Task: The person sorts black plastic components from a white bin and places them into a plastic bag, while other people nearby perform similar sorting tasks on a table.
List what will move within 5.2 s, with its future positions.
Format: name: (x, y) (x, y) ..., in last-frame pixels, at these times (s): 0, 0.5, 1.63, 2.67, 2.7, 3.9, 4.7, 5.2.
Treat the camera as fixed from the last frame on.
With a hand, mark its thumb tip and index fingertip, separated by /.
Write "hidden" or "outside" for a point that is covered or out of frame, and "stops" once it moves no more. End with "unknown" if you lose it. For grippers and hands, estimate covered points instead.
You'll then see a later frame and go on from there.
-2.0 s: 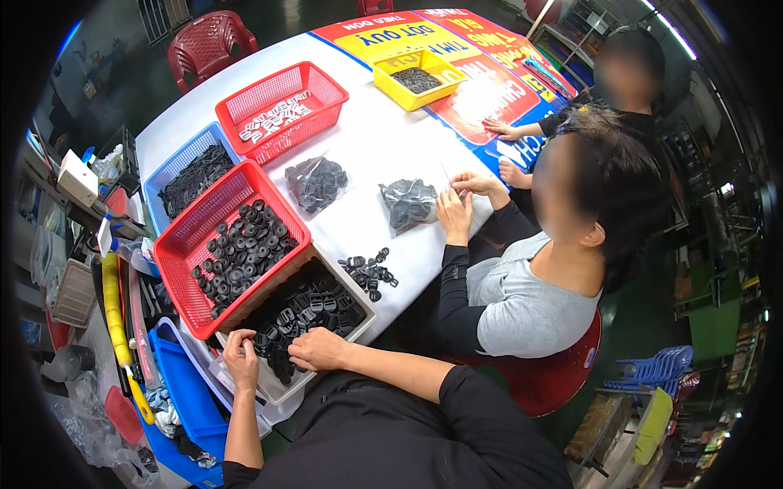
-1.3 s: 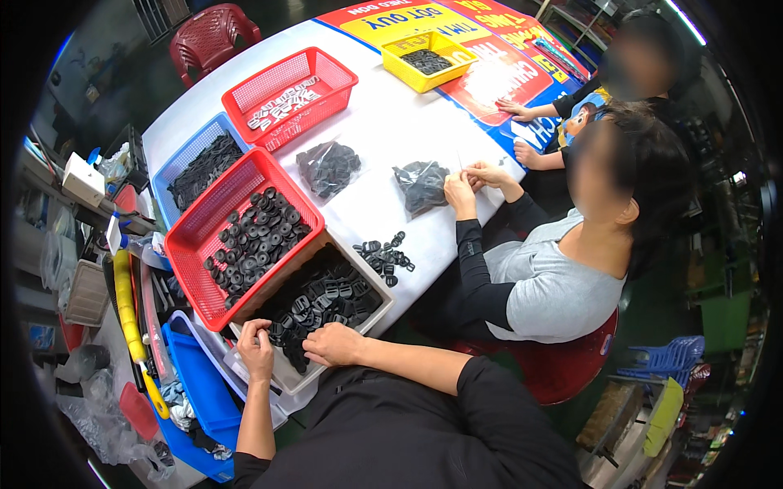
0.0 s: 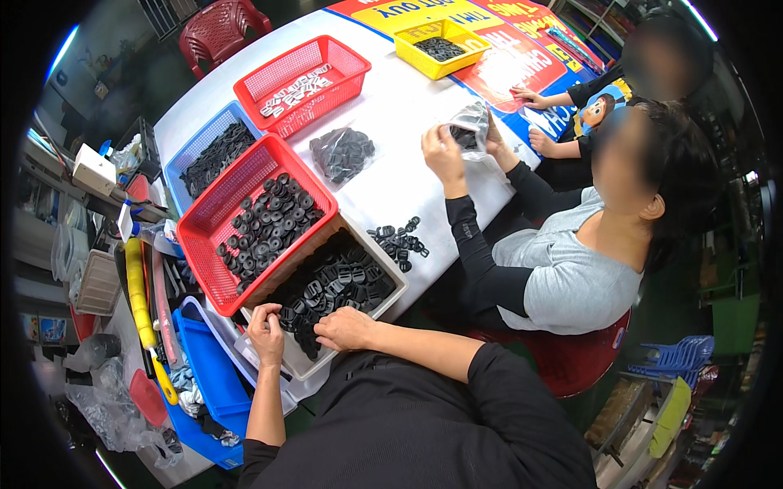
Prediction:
pile of black plastic buckles: (465, 134) (465, 134) (465, 134) (465, 134) (465, 134) (465, 134) (421, 110) (424, 118)
right hand: (320, 343)/(326, 333) (321, 343)/(326, 332) (319, 338)/(326, 330) (325, 317)/(332, 314) (325, 316)/(332, 313) (345, 143)/(372, 125) (387, 128)/(408, 115) (414, 113)/(420, 109)

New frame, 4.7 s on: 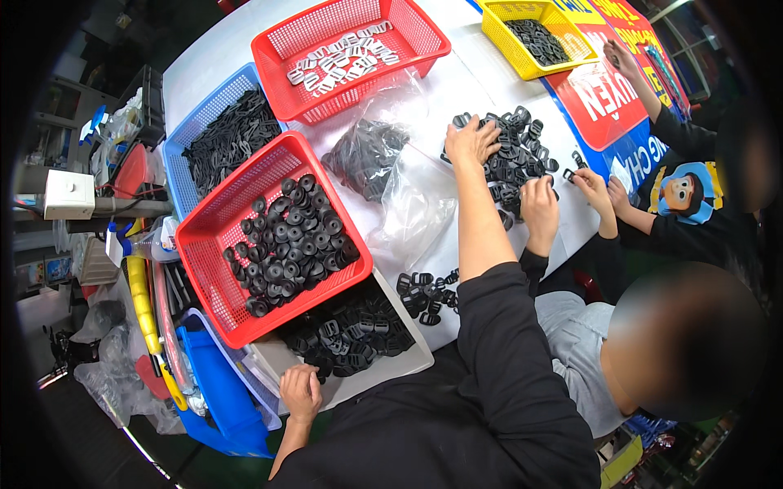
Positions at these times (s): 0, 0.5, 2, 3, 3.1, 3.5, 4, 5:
pile of black plastic buckles: (511, 159) (510, 157) (510, 171) (509, 165) (511, 163) (507, 159) (496, 158) (495, 163)
right hand: (450, 126)/(478, 115) (486, 114)/(495, 109) (423, 170)/(450, 154) (438, 147)/(459, 135) (450, 141)/(472, 128) (473, 128)/(497, 118) (505, 139)/(511, 129) (485, 143)/(488, 134)

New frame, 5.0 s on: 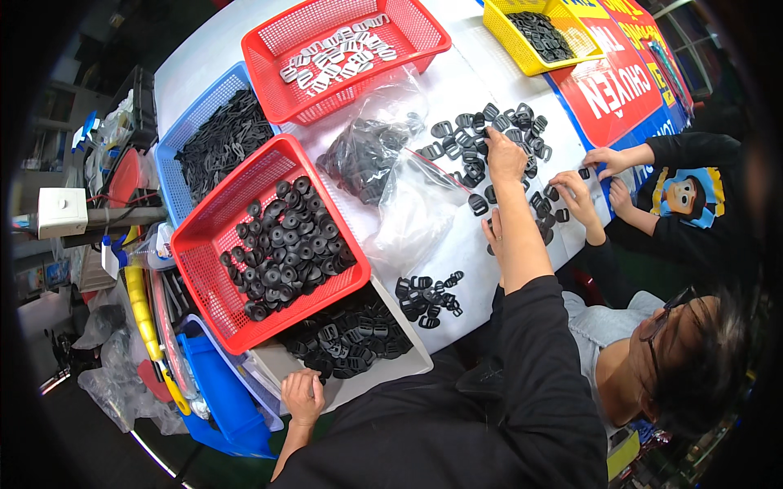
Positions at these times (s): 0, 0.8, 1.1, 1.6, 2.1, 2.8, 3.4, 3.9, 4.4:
clear zip bag with red seal line: (412, 213) (412, 213) (412, 213) (412, 213) (381, 212) (352, 209) (358, 218) stops
black plastic buckle: (485, 132) (596, 163) (581, 174) (594, 189) (594, 189) hidden hidden hidden hidden
right hand: (486, 141)/(489, 131) (577, 151)/(580, 146) (585, 163)/(595, 160) (436, 185)/(462, 171) (383, 226)/(392, 203) (354, 231)/(351, 215) (358, 297)/(354, 265) (363, 295)/(348, 267) (368, 296)/(348, 267)

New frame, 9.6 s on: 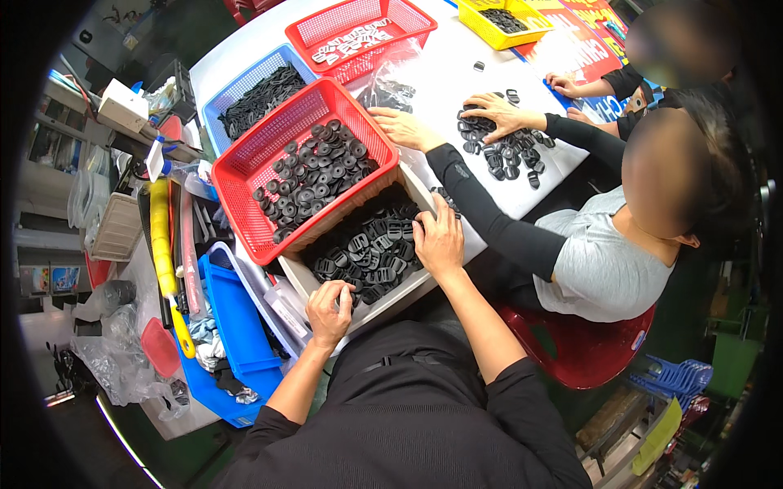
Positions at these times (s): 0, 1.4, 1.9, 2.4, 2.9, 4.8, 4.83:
clear zip bag with red seal line: (382, 122) (382, 122) (382, 122) (463, 148) (500, 105) (449, 137) (448, 136)
left hand: (346, 289)/(349, 290) (343, 284)/(348, 285) (412, 151)/(413, 150) (456, 137)/(454, 139) (471, 119)/(468, 105) (421, 145)/(425, 130) (418, 145)/(423, 127)
right hand: (415, 225)/(422, 218) (418, 221)/(421, 216) (419, 227)/(423, 215) (409, 234)/(415, 217) (494, 112)/(475, 124) (438, 147)/(443, 143) (442, 149)/(447, 143)

